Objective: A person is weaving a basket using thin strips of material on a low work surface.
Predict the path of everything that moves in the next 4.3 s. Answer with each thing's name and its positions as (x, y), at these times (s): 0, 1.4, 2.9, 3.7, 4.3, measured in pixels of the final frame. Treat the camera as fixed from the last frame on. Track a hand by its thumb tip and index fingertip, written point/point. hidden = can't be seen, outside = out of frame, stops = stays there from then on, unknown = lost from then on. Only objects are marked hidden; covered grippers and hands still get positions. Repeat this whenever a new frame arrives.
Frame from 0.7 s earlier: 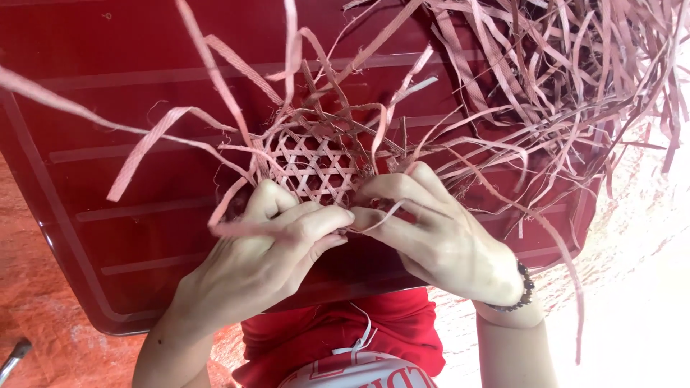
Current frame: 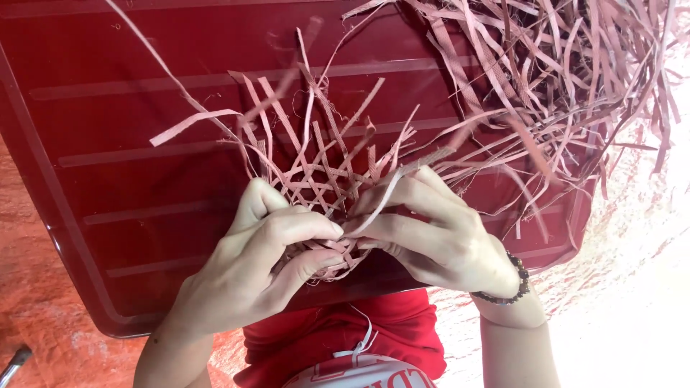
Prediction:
partly woven pink basket: (321, 216) (341, 210) (322, 204) stops
left hand: (335, 259)/(333, 228) (361, 261)/(328, 207) (330, 240)/(310, 190) (345, 243)/(317, 182) (347, 241)/(318, 185)
right hand: (366, 239)/(349, 226) (384, 223)/(360, 205) (389, 265)/(364, 245) (380, 243)/(374, 230) (368, 244)/(364, 233)

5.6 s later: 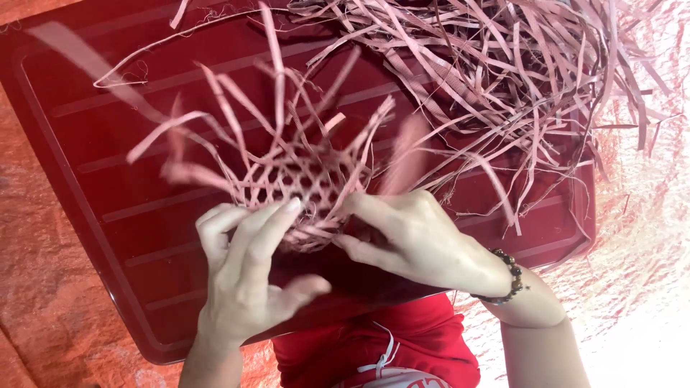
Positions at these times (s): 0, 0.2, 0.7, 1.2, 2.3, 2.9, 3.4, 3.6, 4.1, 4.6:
partly woven pink basket: (304, 196) (301, 193) (300, 216) (313, 219) (314, 230) (311, 220) (323, 217) (318, 217) (316, 228) (309, 224)
left hand: (333, 286)/(297, 210) (319, 238)/(311, 221) (304, 249)/(296, 246) (315, 254)/(309, 251) (333, 269)/(338, 256) (339, 266)/(354, 263) (339, 261)/(365, 261) (339, 263)/(360, 259) (327, 257)/(337, 251) (325, 249)/(332, 244)
right hand: (341, 242)/(337, 208) (339, 243)/(339, 213) (363, 211)/(354, 193) (367, 222)/(364, 214) (366, 223)/(367, 208) (339, 231)/(340, 205) (357, 240)/(355, 211) (357, 230)/(361, 218) (378, 220)/(343, 226) (356, 246)/(339, 233)

